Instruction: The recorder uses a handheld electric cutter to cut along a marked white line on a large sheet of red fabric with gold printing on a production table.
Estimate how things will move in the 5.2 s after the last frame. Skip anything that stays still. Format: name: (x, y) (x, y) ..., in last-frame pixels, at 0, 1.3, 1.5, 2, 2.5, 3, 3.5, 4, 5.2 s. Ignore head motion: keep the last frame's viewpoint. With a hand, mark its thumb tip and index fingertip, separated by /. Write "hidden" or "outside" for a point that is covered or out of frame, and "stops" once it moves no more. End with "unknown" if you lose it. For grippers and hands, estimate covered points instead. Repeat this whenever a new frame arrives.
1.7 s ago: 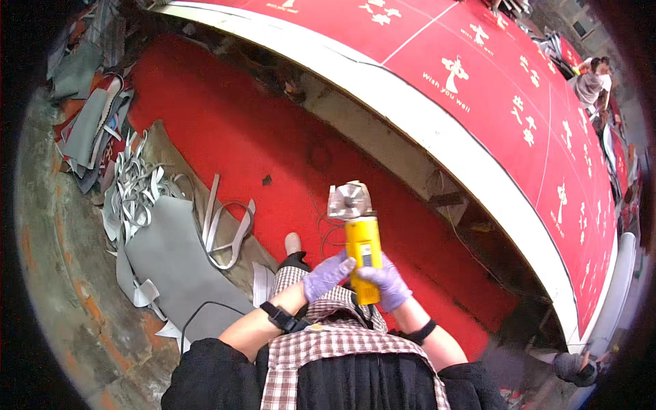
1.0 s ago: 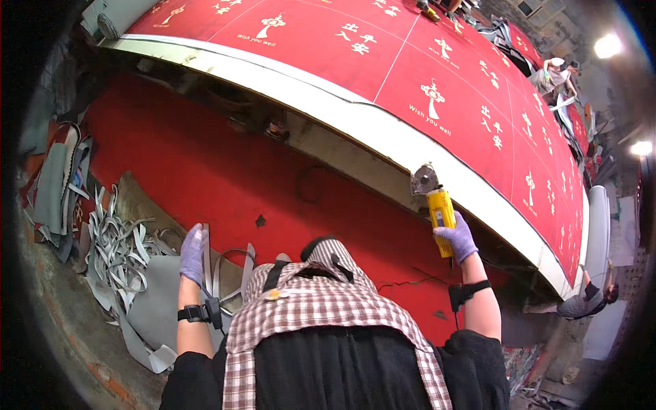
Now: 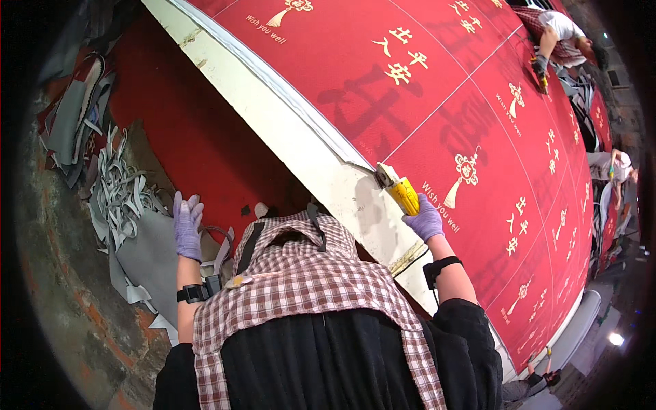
yellow electric rotary cutter: (401, 192) (343, 117) (328, 103) (295, 70) (261, 44) (234, 22) (215, 7) (197, 0) outside
left hand: (180, 203)/(178, 194) (196, 232)/(200, 234) (184, 231)/(190, 234) (149, 195)/(155, 196) (140, 164)/(144, 164) (141, 171)/(147, 174) (110, 122)/(114, 125) (115, 108)/(119, 112) (106, 74)/(110, 78)
right hand: (406, 218)/(418, 196) (350, 141)/(361, 123) (334, 125)/(346, 108) (301, 87)/(312, 70) (264, 58)/(276, 44) (236, 32)/(247, 20) (215, 16)/(226, 6) (198, 5)/outside outside

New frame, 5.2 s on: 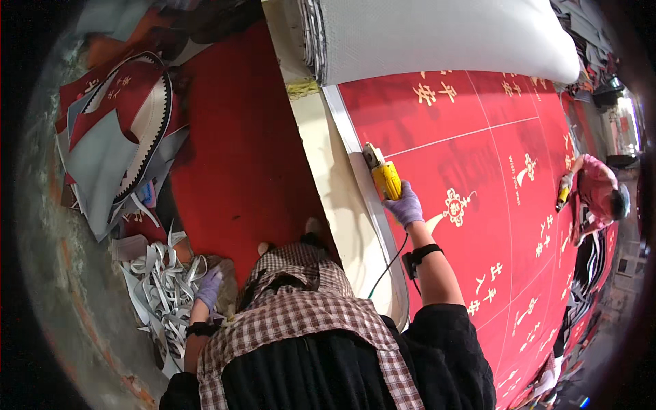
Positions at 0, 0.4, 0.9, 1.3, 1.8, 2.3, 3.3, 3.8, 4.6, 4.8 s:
yellow electric rotary cutter: (384, 176) (364, 131) (315, 130) (353, 141) (353, 209) (349, 195) (377, 180) (410, 169) (463, 154) (476, 151)
left hand: (217, 271)/(219, 266) (214, 263)/(215, 257) (214, 208)/(213, 199) (218, 161)/(222, 153) (315, 8)/outside outside outside outside outside outside
right hand: (386, 203)/(397, 189) (371, 150)/(379, 137) (337, 149)/(338, 135) (330, 156)/(357, 148) (332, 215)/(349, 223) (327, 194)/(340, 211) (351, 177)/(364, 196) (389, 164)/(401, 183) (447, 149)/(457, 166) (461, 148)/(469, 164)

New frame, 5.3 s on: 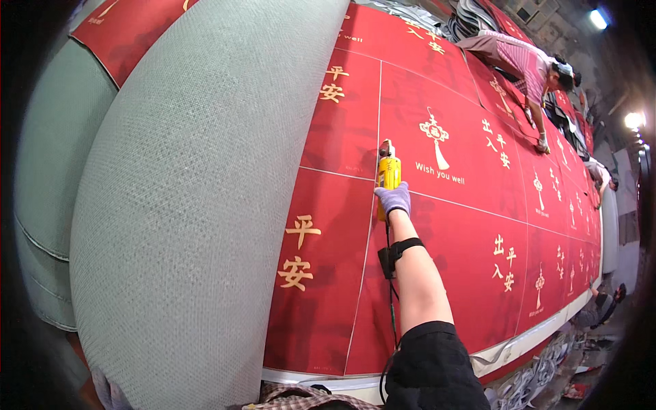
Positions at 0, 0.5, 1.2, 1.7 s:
yellow electric rotary cutter: (388, 172) (391, 140) (435, 387) outside
right hand: (377, 191)/(396, 187) (379, 158)/(395, 156) (419, 399)/(427, 390) outside

